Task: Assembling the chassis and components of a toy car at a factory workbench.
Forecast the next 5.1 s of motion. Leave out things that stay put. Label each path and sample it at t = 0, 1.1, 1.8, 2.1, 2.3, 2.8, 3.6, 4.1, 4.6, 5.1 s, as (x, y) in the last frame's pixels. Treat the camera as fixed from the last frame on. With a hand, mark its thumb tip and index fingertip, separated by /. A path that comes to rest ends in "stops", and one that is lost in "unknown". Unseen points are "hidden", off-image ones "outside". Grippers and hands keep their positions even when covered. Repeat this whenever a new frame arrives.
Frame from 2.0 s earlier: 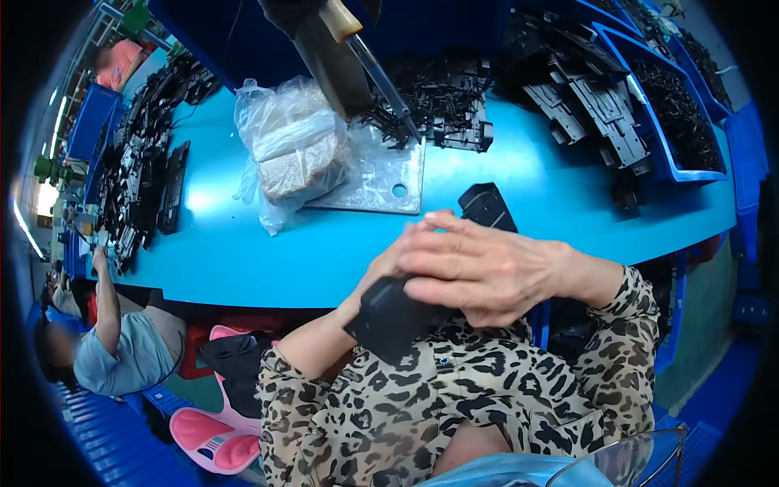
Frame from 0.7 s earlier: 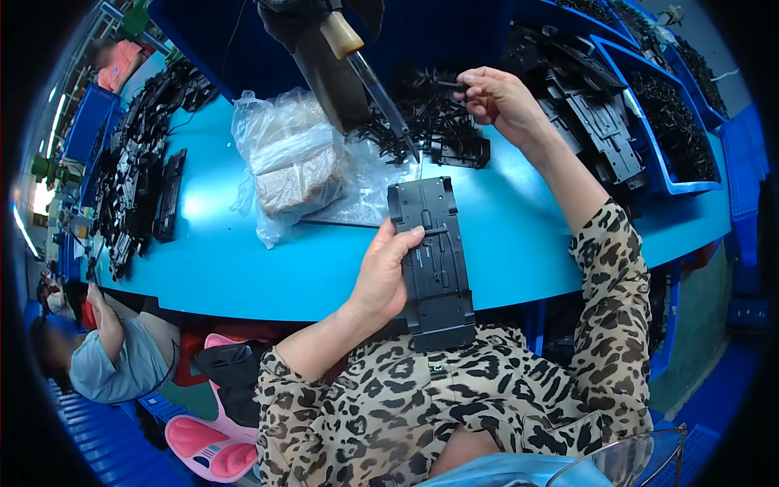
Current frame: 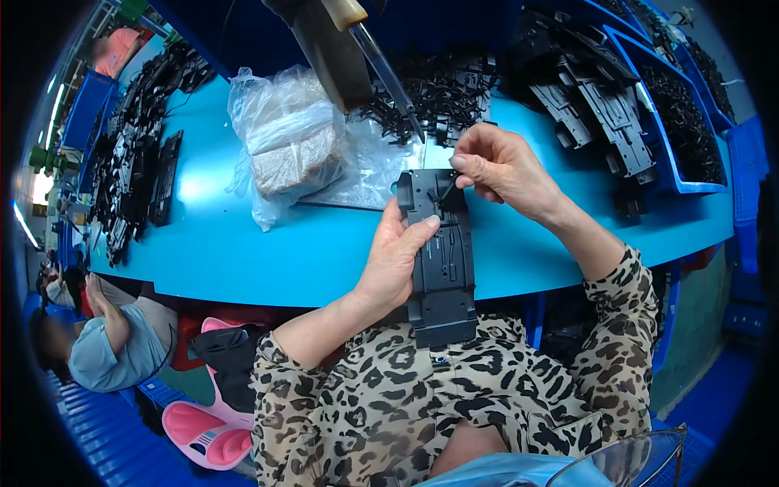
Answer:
black toy car chassis: (438, 258) (444, 261) (446, 263) (446, 264) (446, 265) (446, 267) stops
small black plastic linkage piece: (449, 185) (465, 202) (444, 192) (445, 195) (445, 196) (441, 199) hidden hidden (453, 204) (451, 205)
left hand: (437, 219)/(429, 192) (447, 226)/(439, 196) (454, 230)/(445, 195) (455, 232)/(446, 196) (455, 232)/(446, 195) (454, 236)/(445, 195) (454, 237)/(442, 202) (436, 222)/(444, 210) (436, 218)/(444, 215) (435, 218)/(443, 217)
right hand: (458, 161)/(454, 153) (478, 208)/(478, 198) (473, 205)/(461, 193) (474, 200)/(461, 193) (470, 206)/(462, 198) (459, 212)/(457, 191) (457, 215)/(455, 198) (463, 213)/(451, 198) (480, 212)/(476, 197) (478, 217)/(472, 201)

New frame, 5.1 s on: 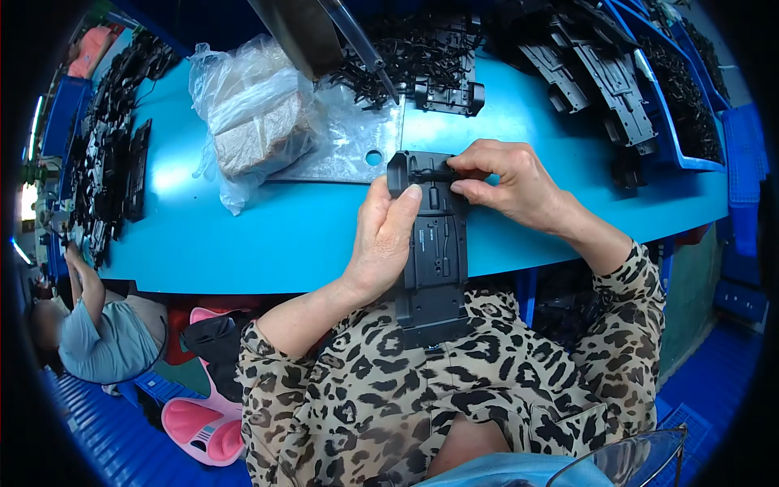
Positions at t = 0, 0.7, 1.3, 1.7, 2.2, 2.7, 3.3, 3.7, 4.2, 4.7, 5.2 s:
black toy car chassis: (431, 248) (433, 253) (457, 232) (445, 210) (427, 222) (418, 218) (419, 217) (422, 219) stops
left hand: (416, 189)/(425, 187) (427, 191)/(424, 173) (430, 198)/(417, 153) (393, 163)/(409, 159) (361, 150)/(379, 156) (343, 137)/(360, 148) (340, 136)/(364, 141) (336, 137)/(364, 141) stops
right hand: (464, 186)/(457, 168) (444, 215)/(450, 173) (457, 174)/(447, 168) (463, 142)/(437, 144) (446, 126)/(428, 140) (437, 106)/(429, 126) (439, 106)/(434, 122) stops

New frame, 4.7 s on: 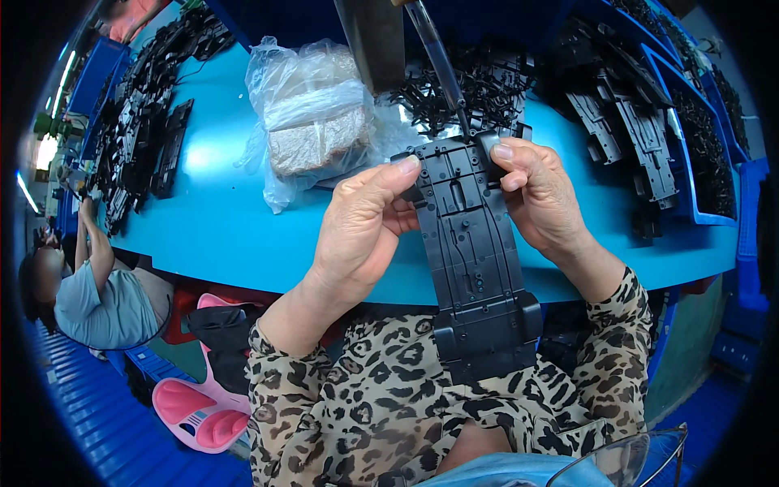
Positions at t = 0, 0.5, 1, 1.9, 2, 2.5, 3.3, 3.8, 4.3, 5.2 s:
black toy car chassis: (473, 252) (473, 254) (475, 254) (449, 232) (449, 229) (449, 223) (450, 223) (453, 224) (456, 216) (505, 250)
left hand: (403, 162)/(427, 169) (402, 162)/(430, 171) (408, 165)/(432, 175) (401, 133)/(415, 134) (398, 125)/(414, 132) (394, 117)/(410, 121) (394, 117)/(411, 120) (396, 116)/(413, 121) (391, 121)/(414, 129) (447, 169)/(469, 172)
right hand: (503, 150)/(496, 161) (502, 152)/(495, 162) (504, 152)/(508, 171) (489, 133)/(507, 147) (489, 129)/(508, 145) (487, 119)/(505, 135) (487, 117)/(513, 135) (490, 116)/(515, 135) (489, 119)/(498, 128) (533, 154)/(549, 166)

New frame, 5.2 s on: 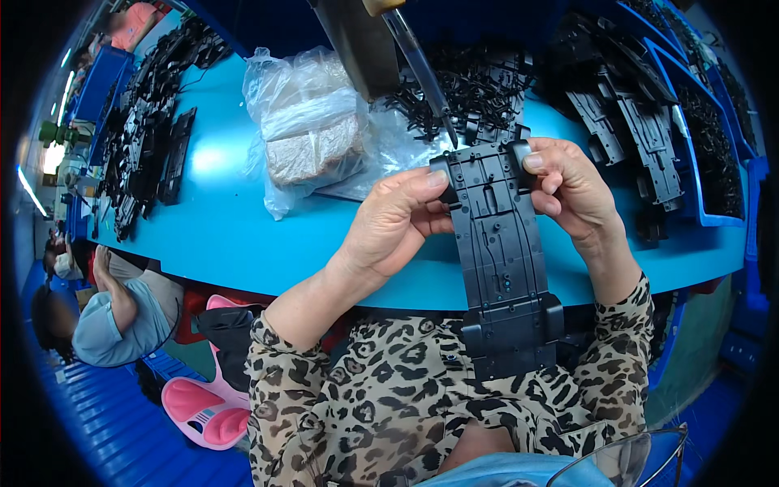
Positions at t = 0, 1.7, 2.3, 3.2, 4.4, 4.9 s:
black toy car chassis: (498, 257) (500, 256) (502, 257) (493, 245) (494, 225) (494, 223)
left hand: (438, 176)/(462, 178) (438, 163)/(463, 173) (442, 165)/(465, 178) (433, 155)/(455, 168) (419, 121)/(442, 128) (421, 120)/(445, 126)
right hand: (527, 158)/(544, 169) (537, 151)/(551, 165) (541, 153)/(534, 163) (521, 146)/(539, 159) (525, 113)/(539, 129) (526, 112)/(543, 130)

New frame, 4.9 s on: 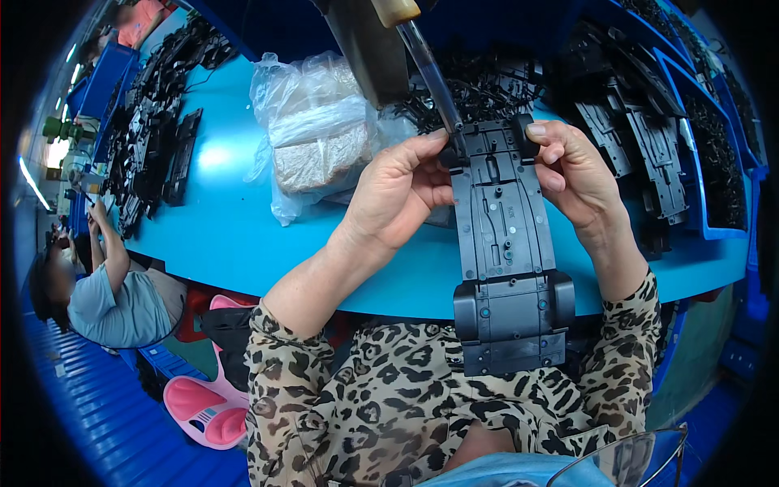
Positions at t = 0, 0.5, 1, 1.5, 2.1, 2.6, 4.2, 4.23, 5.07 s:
black toy car chassis: (503, 236) (507, 238) (510, 238) (510, 238) (508, 242) (502, 236) (282, 236) (252, 217) hidden
left hand: (433, 132)/(456, 138) (434, 133)/(458, 140) (438, 133)/(462, 141) (438, 130)/(462, 139) (436, 132)/(459, 138) (429, 137)/(455, 144) (205, 236)/(213, 223) (187, 235)/(192, 222) (311, 232)/(338, 233)
right hand: (538, 126)/(554, 145) (539, 125)/(557, 149) (541, 123)/(559, 152) (542, 124)/(560, 150) (542, 126)/(557, 151) (531, 127)/(539, 139) (482, 196)/(465, 204) (482, 194)/(465, 203) (498, 176)/(492, 178)

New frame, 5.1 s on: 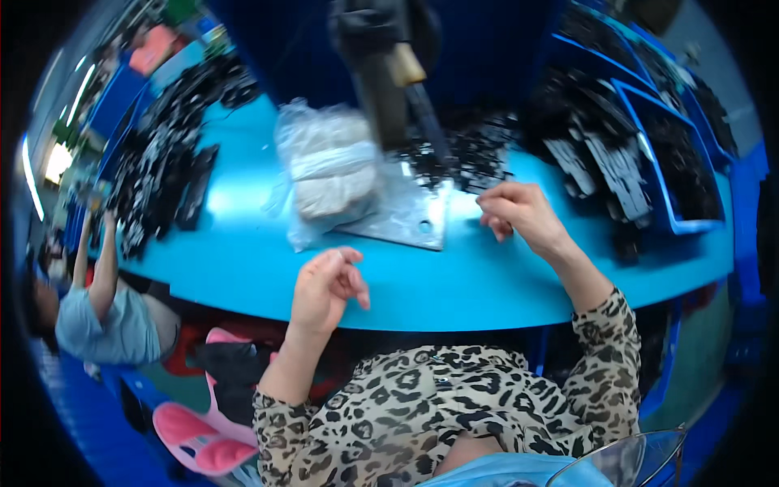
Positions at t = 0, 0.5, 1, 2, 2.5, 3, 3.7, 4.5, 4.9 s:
black toy car chassis: (587, 97) (587, 97) (595, 103) (651, 69) (538, 242) (481, 307) (441, 301) (457, 300) (462, 305)
small black plastic linkage piece: hidden hidden hidden hidden hidden hidden hidden (513, 174) (477, 258)
left hand: (332, 252)/(355, 255) (412, 264)/(428, 271) unknown
right hand: (490, 204)/(485, 207) (587, 149)/(595, 131) (603, 119)/(616, 106) (690, 128)/(689, 114) (603, 243)/(617, 236) (571, 291)/(562, 275) (500, 142)/(500, 136) (507, 176)/(509, 166) (498, 258)/(489, 245)

